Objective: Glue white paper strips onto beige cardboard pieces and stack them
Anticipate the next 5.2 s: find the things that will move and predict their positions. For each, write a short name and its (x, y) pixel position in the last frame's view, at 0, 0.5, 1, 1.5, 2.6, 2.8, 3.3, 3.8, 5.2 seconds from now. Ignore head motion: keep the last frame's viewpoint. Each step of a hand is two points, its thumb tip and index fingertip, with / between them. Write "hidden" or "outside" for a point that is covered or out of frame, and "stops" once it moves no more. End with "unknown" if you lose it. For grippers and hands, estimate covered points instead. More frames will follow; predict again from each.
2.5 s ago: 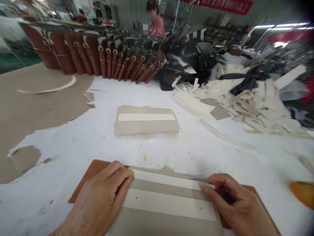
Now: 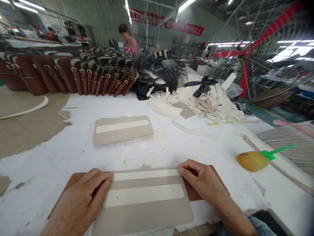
beige cardboard piece: (145, 198) (145, 198) (145, 198) (145, 198) (193, 153) (187, 147) (178, 149) stops
white paper strip: (146, 174) (151, 176) (149, 176) (146, 179) (191, 139) (188, 135) (187, 139) stops
curved translucent strip: (191, 131) (191, 131) (191, 131) (191, 131) (191, 131) (191, 131) (189, 130) (187, 125) (191, 128)
left hand: (109, 182)/(112, 180) (139, 200)/(139, 180) (140, 203)/(135, 181) (95, 215)/(101, 195) (169, 149)/(163, 137) (167, 145)/(159, 135) unknown
right hand: (181, 168)/(179, 175) (166, 187)/(162, 186) (165, 182)/(162, 182) (196, 196)/(189, 185) (219, 150)/(217, 143) (212, 147)/(211, 142) (188, 131)/(189, 127) (189, 128)/(186, 125) (149, 127)/(153, 128)

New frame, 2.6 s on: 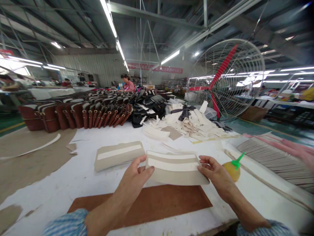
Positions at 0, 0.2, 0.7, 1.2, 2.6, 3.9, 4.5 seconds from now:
beige cardboard piece: (119, 155) (119, 155) (119, 155) (119, 155) (121, 154) (112, 154) outside
right hand: (197, 164)/(198, 159) (196, 163)/(195, 159) (177, 151)/(178, 147) (177, 148)/(175, 145) (143, 150)/(147, 151) (129, 159)/(139, 159) outside

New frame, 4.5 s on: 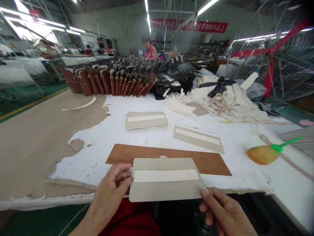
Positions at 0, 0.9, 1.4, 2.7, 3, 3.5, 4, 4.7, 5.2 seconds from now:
beige cardboard piece: (167, 178) (163, 173) (161, 175) stops
yellow glue bottle with green nozzle: (263, 154) (263, 154) (260, 149) (159, 152) (160, 151) (155, 148) (152, 144) (157, 144) (149, 143)
left hand: (133, 177)/(130, 167) (159, 200)/(163, 179) unknown

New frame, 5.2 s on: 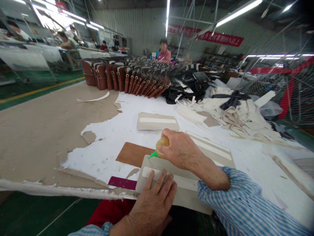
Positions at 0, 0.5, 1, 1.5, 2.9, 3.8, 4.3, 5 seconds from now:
yellow glue bottle with green nozzle: (163, 146) (168, 147) (164, 146) (169, 147) (195, 154) (229, 164) (233, 167) (208, 157)
left hand: (178, 218)/(176, 184) (177, 218)/(176, 185) (177, 218)/(176, 184) (176, 217)/(176, 184) (173, 213)/(176, 184) (160, 206)/(174, 183) (176, 216)/(176, 184) (171, 212)/(176, 185)
right hand: (163, 144)/(163, 142) (168, 143)/(168, 143) (164, 142)/(164, 142) (169, 142)/(168, 143) (198, 150)/(194, 150) (227, 159)/(226, 161) (229, 161)/(230, 162) (205, 153)/(206, 154)

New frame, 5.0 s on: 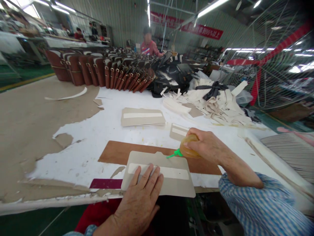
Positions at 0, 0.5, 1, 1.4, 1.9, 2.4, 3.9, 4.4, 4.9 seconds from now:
yellow glue bottle with green nozzle: (190, 146) (164, 141) (142, 141) (144, 141) (162, 144) (194, 149) (272, 156) (264, 157) (257, 158)
right hand: (188, 143)/(189, 143) (169, 139)/(171, 140) (152, 139)/(153, 138) (151, 138)/(152, 138) (166, 140)/(167, 140) (190, 145)/(191, 146) (264, 154)/(263, 153) unknown

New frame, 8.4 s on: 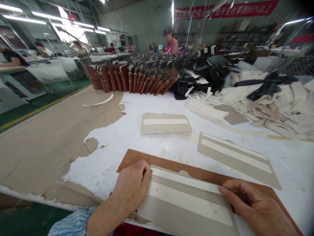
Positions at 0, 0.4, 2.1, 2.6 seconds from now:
right hand: (220, 189)/(221, 195) (219, 189)/(223, 192) (230, 193)/(222, 196) (231, 198)/(219, 192)

